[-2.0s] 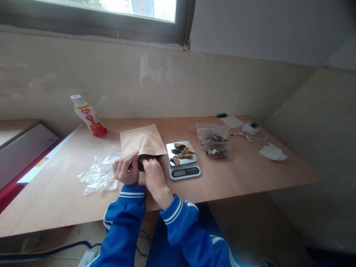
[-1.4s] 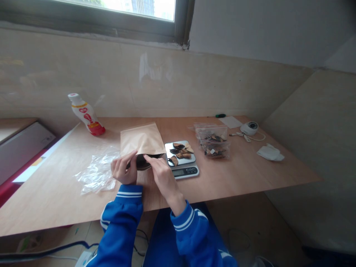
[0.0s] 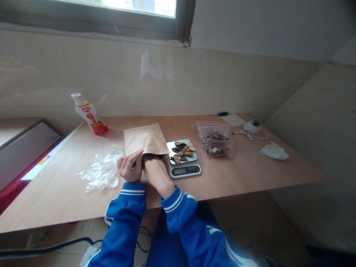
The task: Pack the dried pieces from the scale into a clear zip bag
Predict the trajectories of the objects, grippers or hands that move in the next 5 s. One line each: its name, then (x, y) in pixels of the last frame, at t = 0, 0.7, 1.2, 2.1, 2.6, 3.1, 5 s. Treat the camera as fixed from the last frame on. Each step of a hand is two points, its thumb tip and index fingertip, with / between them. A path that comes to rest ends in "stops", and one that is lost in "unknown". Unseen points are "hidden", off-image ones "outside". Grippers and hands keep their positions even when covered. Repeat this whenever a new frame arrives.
brown paper pouch: (146, 142) (145, 142) (139, 139) (136, 138) (140, 140) stops
dark round dried piece: hidden (148, 162) (180, 156) (172, 145) stops
small flat brown dried piece: hidden hidden hidden hidden (185, 159) (210, 163) (210, 166)
left hand: (140, 155)/(141, 152) (141, 155)/(141, 152) (129, 152)/(129, 150) (129, 152)/(129, 150) (132, 152)/(132, 150) (133, 152)/(133, 150) (137, 152)/(139, 148)
right hand: (146, 163)/(142, 160) (144, 165)/(143, 158) (177, 157)/(176, 153) (177, 145)/(174, 145) (186, 162)/(184, 160) (214, 163)/(211, 164) (145, 162)/(139, 155)

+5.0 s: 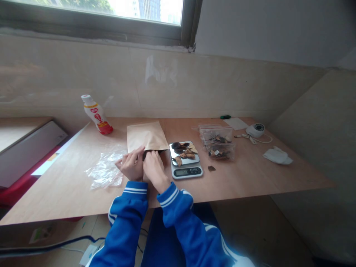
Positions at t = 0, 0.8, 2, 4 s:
clear zip bag: (106, 168) (115, 164) (161, 161) (167, 169)
left hand: (141, 151)/(143, 148) (120, 167)/(119, 162) (157, 164)/(152, 161) (157, 170)/(154, 164)
right hand: (148, 162)/(143, 154) (160, 180)/(155, 171) (179, 161)/(180, 153) (181, 159)/(180, 157)

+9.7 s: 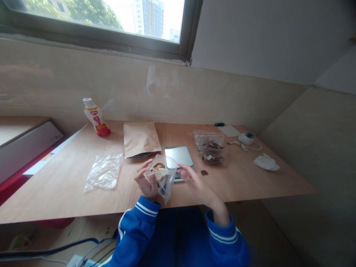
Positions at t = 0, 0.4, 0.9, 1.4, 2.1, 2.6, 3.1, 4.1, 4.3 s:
clear zip bag: (163, 177) (172, 180) (184, 187) (186, 186) (188, 186) (186, 185) (183, 186) (179, 188) (179, 188)
bunch of dried pieces: (160, 175) (169, 184) (182, 191) (183, 190) (185, 188) (184, 190) (181, 191) (176, 193) (177, 192)
left hand: (153, 174)/(148, 170) (158, 180)/(150, 172) (161, 172)/(162, 173) (164, 172)/(163, 172) (161, 175)/(159, 174) (169, 176)/(168, 174) (166, 178)/(165, 177) (161, 178)/(160, 178) (162, 179)/(160, 179)
right hand: (181, 172)/(177, 164) (189, 174)/(181, 170) (210, 173)/(199, 170) (212, 173)/(207, 173) (215, 176)/(208, 176) (209, 175)/(204, 172) (206, 175)/(202, 175) (196, 177)/(193, 178) (197, 176)/(195, 177)

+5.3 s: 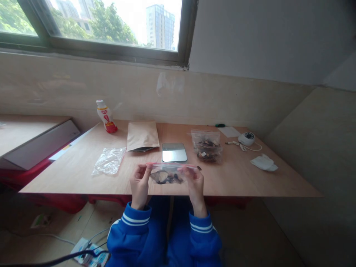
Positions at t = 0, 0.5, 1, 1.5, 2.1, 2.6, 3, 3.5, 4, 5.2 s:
left hand: (151, 164)/(151, 167) (151, 164)/(155, 166) (154, 166)/(151, 165) (153, 165)/(151, 165) (159, 167)/(158, 168) (159, 167)/(158, 161) (160, 169)/(159, 168) (160, 170)/(159, 169) (159, 170)/(160, 169) (166, 176)/(166, 176)
right hand: (184, 168)/(181, 168) (185, 167)/(183, 167) (188, 166)/(187, 166) (188, 166)/(187, 167) (186, 167)/(185, 167) (186, 168)/(184, 162) (180, 170)/(179, 170) (181, 169)/(180, 169) (178, 170)/(177, 169) (179, 174)/(176, 172)

